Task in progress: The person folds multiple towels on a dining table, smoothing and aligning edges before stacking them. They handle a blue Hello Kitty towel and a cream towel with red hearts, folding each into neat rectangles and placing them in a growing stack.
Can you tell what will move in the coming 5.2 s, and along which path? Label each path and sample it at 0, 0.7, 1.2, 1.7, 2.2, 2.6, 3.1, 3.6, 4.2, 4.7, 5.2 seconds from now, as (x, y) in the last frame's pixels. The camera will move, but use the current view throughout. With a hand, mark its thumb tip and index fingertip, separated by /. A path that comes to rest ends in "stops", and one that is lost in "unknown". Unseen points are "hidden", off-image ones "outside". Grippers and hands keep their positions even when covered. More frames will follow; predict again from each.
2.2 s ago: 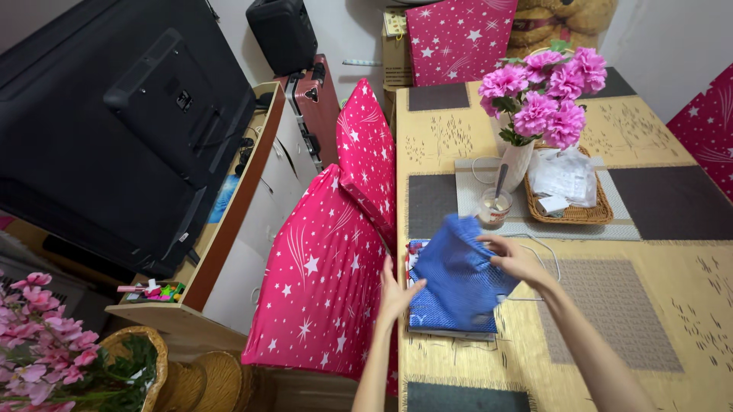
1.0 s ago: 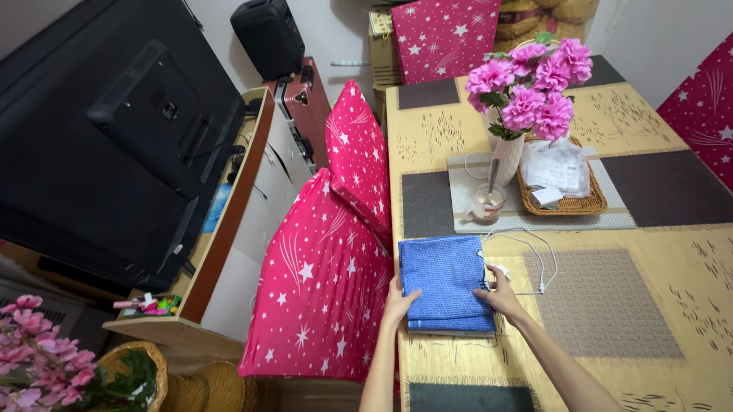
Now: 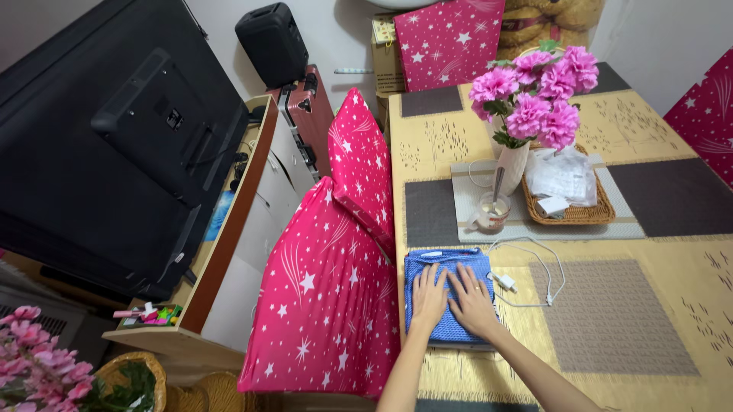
left hand: (445, 289)/(442, 269) (480, 320)/(466, 290) outside/(715, 397) outside unknown
right hand: (450, 300)/(452, 273) (479, 322)/(480, 293) outside unknown

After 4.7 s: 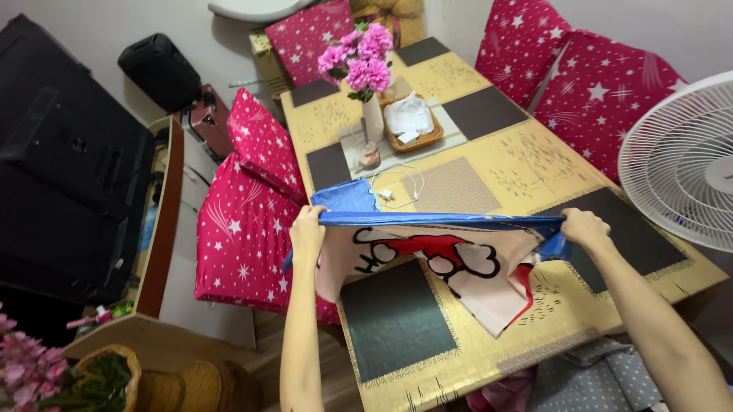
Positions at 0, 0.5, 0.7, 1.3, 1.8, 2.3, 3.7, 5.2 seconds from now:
cream towel with red winged hearts: (435, 248) (465, 194) (490, 208) (479, 273) (474, 285) (467, 282) (481, 282) (477, 282)
left hand: (316, 222)/(323, 210) (285, 207)/(287, 190) (305, 303)/(305, 285) (342, 380)/(345, 368) (459, 334)/(454, 317) (480, 344)/(471, 318) (513, 347)/(507, 323) (353, 373)/(348, 380)
right hand: (565, 225)/(562, 211) (627, 122)/(622, 111) (647, 195)/(646, 185) (615, 293)/(636, 284) (636, 290)/(667, 281) (656, 284)/(657, 285) (560, 315)/(555, 289) (432, 342)/(431, 316)

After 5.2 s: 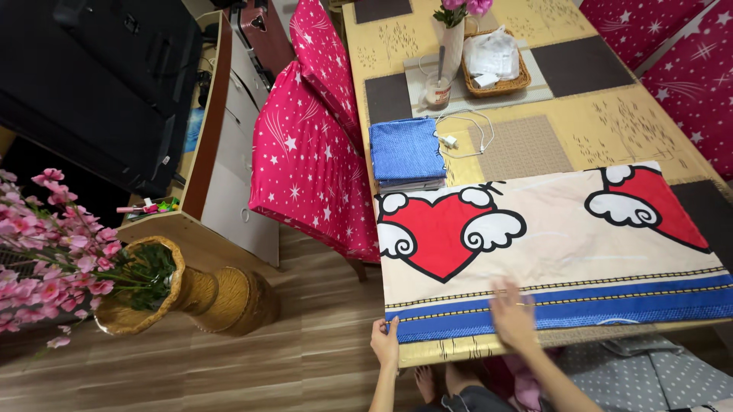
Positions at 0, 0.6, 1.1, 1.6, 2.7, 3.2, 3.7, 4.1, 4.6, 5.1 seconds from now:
cream towel with red winged hearts: (547, 252) (548, 250) (547, 249) (543, 238) (532, 222) (537, 220) (539, 202) (534, 204) (546, 245) (545, 252)
left hand: (396, 314)/(389, 318) (398, 317)/(387, 319) (458, 284)/(454, 263) (456, 273)/(451, 250) (415, 215)/(400, 204) (434, 202)/(423, 189) (434, 195)/(422, 178) (420, 209)/(405, 192) (462, 275)/(457, 255) (413, 307)/(404, 286)
right hand: (488, 302)/(492, 277) (443, 296)/(440, 272) (482, 277)/(479, 255) (598, 245)/(605, 224) (509, 202)/(519, 184) (507, 190)/(510, 172) (599, 155)/(610, 138) (607, 184)/(627, 163) (478, 275)/(473, 258) (466, 294)/(470, 282)

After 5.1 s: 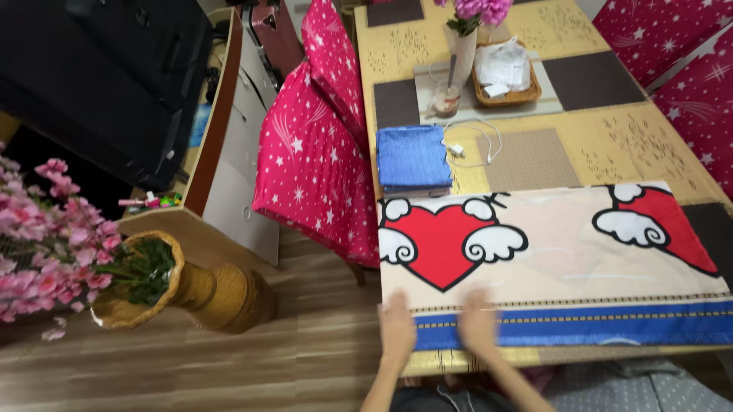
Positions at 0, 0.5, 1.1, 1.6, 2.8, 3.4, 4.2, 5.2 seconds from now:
cream towel with red winged hearts: (550, 263) (544, 261) (530, 252) (539, 256) (544, 244) (550, 241) (544, 245) (563, 251)
left hand: (411, 312)/(403, 289) (426, 327)/(420, 303) (450, 305)/(444, 281) (443, 297)/(437, 275) (560, 286)/(554, 260) (558, 288)/(552, 263) (566, 261)/(559, 239) (408, 246)/(399, 232)
right hand: (466, 301)/(471, 289) (525, 314)/(540, 292) (531, 308)/(532, 287) (676, 306)/(693, 284) (579, 267)/(575, 248) (670, 221)/(696, 204) (622, 220)/(621, 219) (515, 276)/(514, 255)

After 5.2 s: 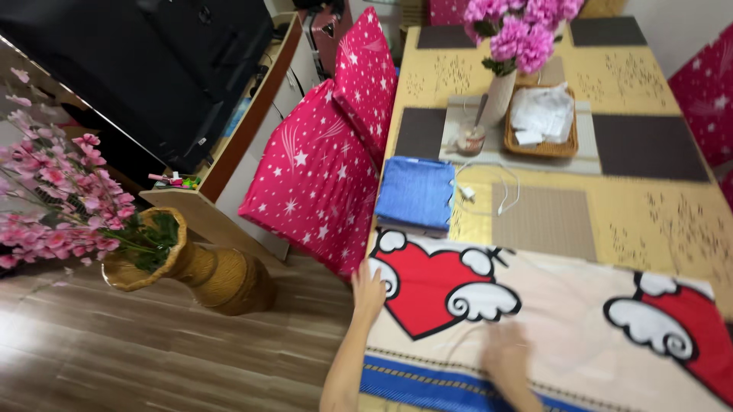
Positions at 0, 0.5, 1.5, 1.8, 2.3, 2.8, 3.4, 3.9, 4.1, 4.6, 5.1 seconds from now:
cream towel with red winged hearts: (544, 332) (526, 337) (502, 333) (479, 342) (484, 347) (532, 336) (563, 318) (579, 295) (650, 258) (535, 305) (508, 332)
left hand: (385, 281)/(379, 264) (379, 252)/(383, 242) (373, 239)/(383, 239) (322, 266)/(333, 264) (435, 235)/(437, 228) (561, 228)/(558, 223) (574, 243)/(579, 222) (587, 190)/(586, 184) (586, 145)/(596, 135) (418, 279)/(429, 277) (407, 304)/(405, 299)
right hand: (486, 344)/(490, 321) (337, 384)/(345, 360) (426, 398)/(423, 392) outside outside outside (659, 389)/(698, 400) outside outside outside outside

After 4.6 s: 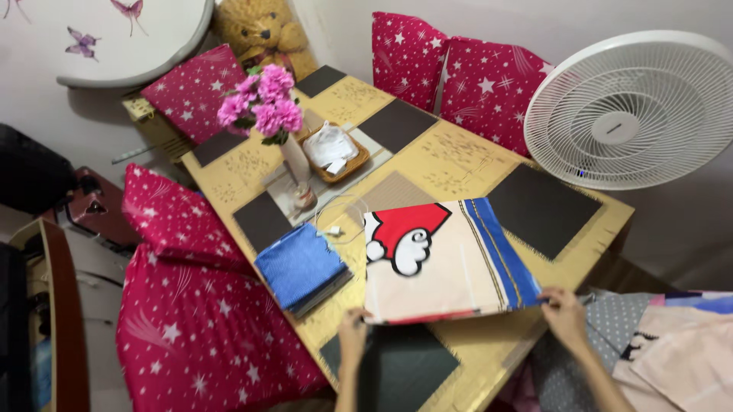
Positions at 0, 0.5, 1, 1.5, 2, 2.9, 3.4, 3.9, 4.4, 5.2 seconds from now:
cream towel with red winged hearts: (441, 261) (447, 294) (442, 298) (443, 300) (443, 307) (446, 314) (446, 318) (450, 332) (457, 329) (436, 314)
left hand: (363, 323)/(368, 313) (374, 351)/(370, 349) (364, 345)/(362, 344) (370, 352)/(366, 353) (370, 361)/(368, 364) (395, 365)/(382, 343) (424, 375)/(416, 352) (461, 409)/(434, 386) (464, 362)/(446, 342) (391, 344)/(369, 334)
right hand: (542, 299)/(538, 289) (531, 340)/(542, 337) (535, 337)/(542, 336) (517, 355)/(517, 360) (526, 357)/(526, 360) (490, 365)/(507, 340) (452, 374)/(449, 346) (482, 385)/(464, 360) (504, 332)/(496, 301) (460, 295)/(455, 269)

